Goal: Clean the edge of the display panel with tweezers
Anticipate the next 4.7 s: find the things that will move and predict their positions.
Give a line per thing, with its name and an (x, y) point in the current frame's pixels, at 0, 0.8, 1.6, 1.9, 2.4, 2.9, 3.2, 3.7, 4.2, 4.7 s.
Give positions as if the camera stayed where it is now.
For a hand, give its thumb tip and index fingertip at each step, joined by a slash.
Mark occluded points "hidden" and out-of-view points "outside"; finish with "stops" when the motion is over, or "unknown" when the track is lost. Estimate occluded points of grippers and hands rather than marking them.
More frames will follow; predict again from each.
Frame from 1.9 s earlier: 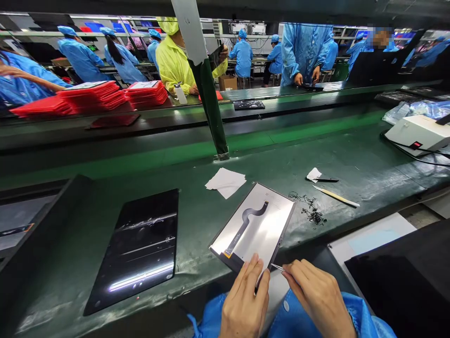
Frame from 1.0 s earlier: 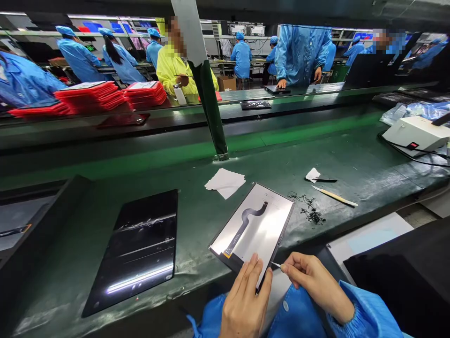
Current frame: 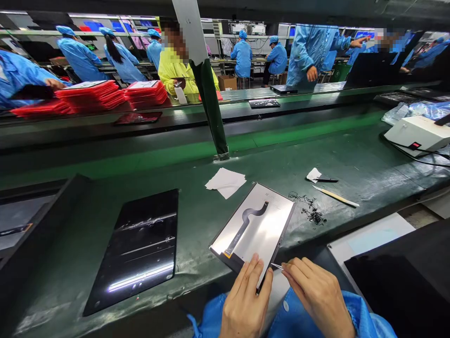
metal tweezers: (280, 268) (292, 264) (294, 266) (291, 267) (283, 270) (279, 268) (280, 268) (279, 268) (282, 268) (286, 268)
right hand: (289, 268)/(284, 277) (299, 268)/(293, 268) (301, 270)/(294, 271) (298, 272)/(292, 272) (289, 272)/(281, 273) (288, 272)/(280, 274) (282, 267)/(283, 280) (277, 266)/(287, 281) (285, 269)/(283, 276) (289, 271)/(287, 277)

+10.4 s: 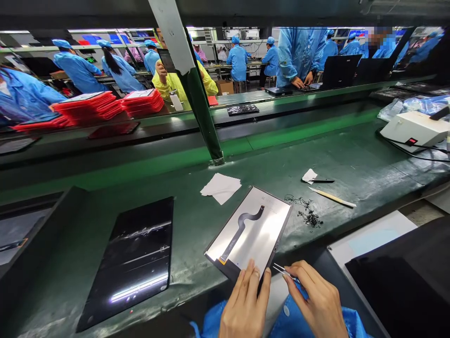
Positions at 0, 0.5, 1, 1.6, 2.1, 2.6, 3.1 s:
right hand: (291, 275)/(285, 274) (291, 274)/(286, 275) (292, 276)/(286, 276) (291, 276)/(286, 276) (289, 277)/(283, 278) (285, 279)/(277, 279) (284, 275)/(279, 285)

